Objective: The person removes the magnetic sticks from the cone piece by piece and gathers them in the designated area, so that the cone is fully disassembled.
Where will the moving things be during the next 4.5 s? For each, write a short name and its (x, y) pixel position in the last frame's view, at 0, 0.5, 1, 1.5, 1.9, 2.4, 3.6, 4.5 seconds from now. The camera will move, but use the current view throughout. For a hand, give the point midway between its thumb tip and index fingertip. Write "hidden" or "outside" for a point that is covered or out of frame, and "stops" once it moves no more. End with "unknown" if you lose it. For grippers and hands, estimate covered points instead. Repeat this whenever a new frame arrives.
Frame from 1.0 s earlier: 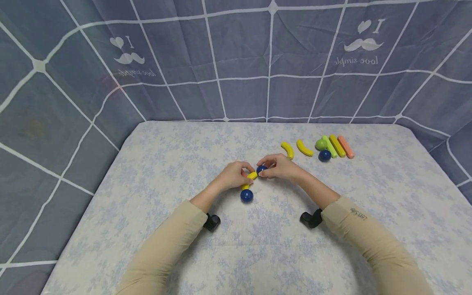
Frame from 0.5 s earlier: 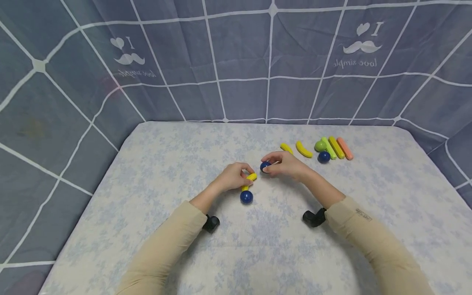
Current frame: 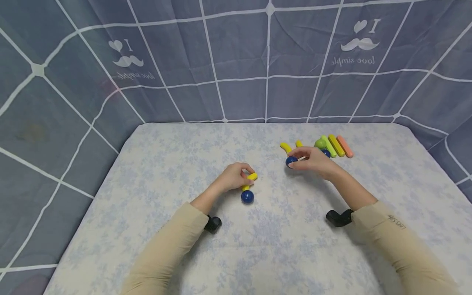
dark blue magnetic ball: (291, 162) (325, 164) (329, 167) stops
curved yellow magnetic stick: (249, 180) (249, 180) (249, 180) (249, 180) (249, 180) (250, 180) (252, 170) (248, 155)
dark blue magnetic ball: (247, 197) (247, 197) (247, 197) (247, 197) (247, 197) (247, 197) (256, 186) (259, 167)
left hand: (251, 179) (251, 179) (252, 180) (251, 179) (251, 179) (252, 179) (253, 166) (247, 147)
right hand: (287, 162) (319, 163) (323, 167) (323, 166) (325, 162) (319, 153) (264, 177) (255, 166)

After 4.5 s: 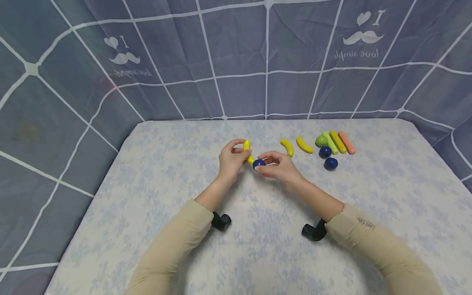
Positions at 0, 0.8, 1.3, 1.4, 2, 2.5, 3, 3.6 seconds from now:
curved yellow magnetic stick: (248, 152) (250, 147) (240, 144) (239, 145) (248, 148) (263, 150) (274, 153) (277, 155)
dark blue magnetic ball: (259, 165) (260, 162) (267, 165) (270, 163) (286, 154) (307, 134) (314, 124) (312, 131)
left hand: (246, 145) (249, 140) (239, 136) (238, 138) (248, 142) (263, 144) (274, 147) (276, 149)
right hand: (255, 164) (257, 162) (263, 164) (265, 163) (282, 153) (303, 132) (310, 122) (307, 131)

